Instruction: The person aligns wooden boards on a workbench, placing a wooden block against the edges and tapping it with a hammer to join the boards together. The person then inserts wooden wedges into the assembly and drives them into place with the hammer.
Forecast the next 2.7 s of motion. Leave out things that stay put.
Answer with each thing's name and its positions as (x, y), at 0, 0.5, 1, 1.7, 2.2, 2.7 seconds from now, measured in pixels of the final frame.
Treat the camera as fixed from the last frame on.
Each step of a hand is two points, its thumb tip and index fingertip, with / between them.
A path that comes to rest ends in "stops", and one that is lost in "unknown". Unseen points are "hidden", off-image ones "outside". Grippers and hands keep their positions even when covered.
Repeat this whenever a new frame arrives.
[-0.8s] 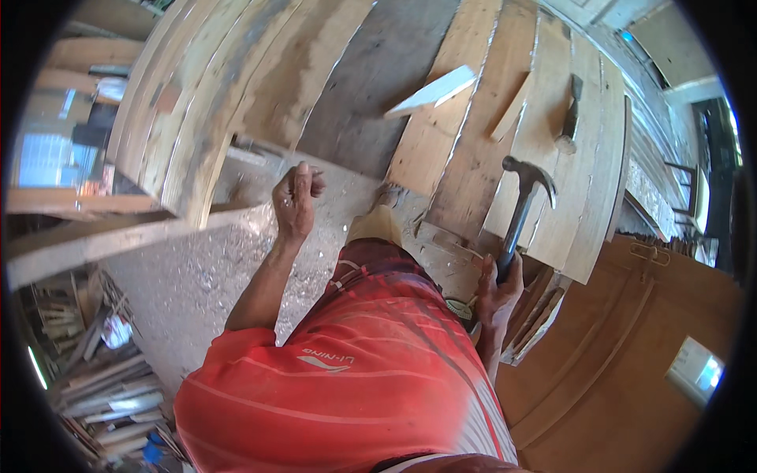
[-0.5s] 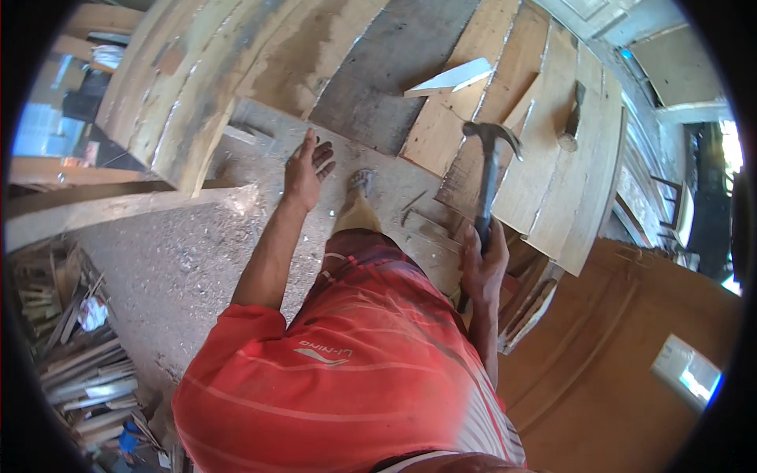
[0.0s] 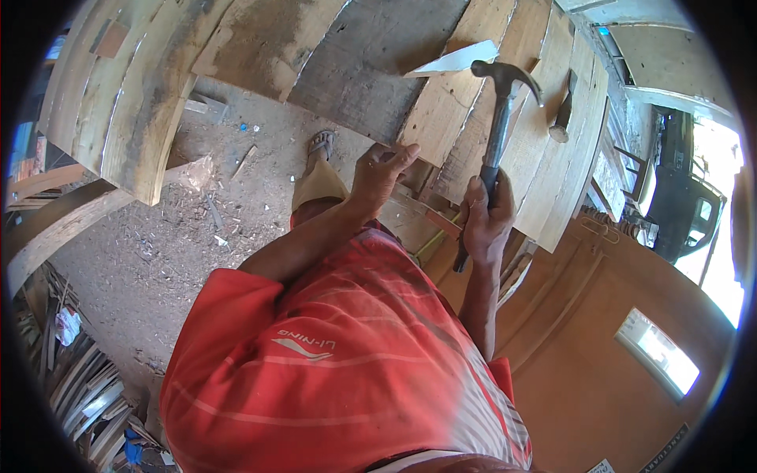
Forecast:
claw hammer with dark handle: (493, 148) (475, 182) (505, 42) (514, 33) (522, 33) (517, 69)
left hand: (414, 147)/(409, 152) (405, 134)/(399, 140) (405, 138)/(401, 144) (405, 142)/(400, 150) stops
right hand: (477, 181)/(481, 171) (463, 210)/(469, 197) (506, 55)/(511, 42) (506, 34)/(503, 29) (518, 37)/(518, 30) (511, 76)/(509, 70)

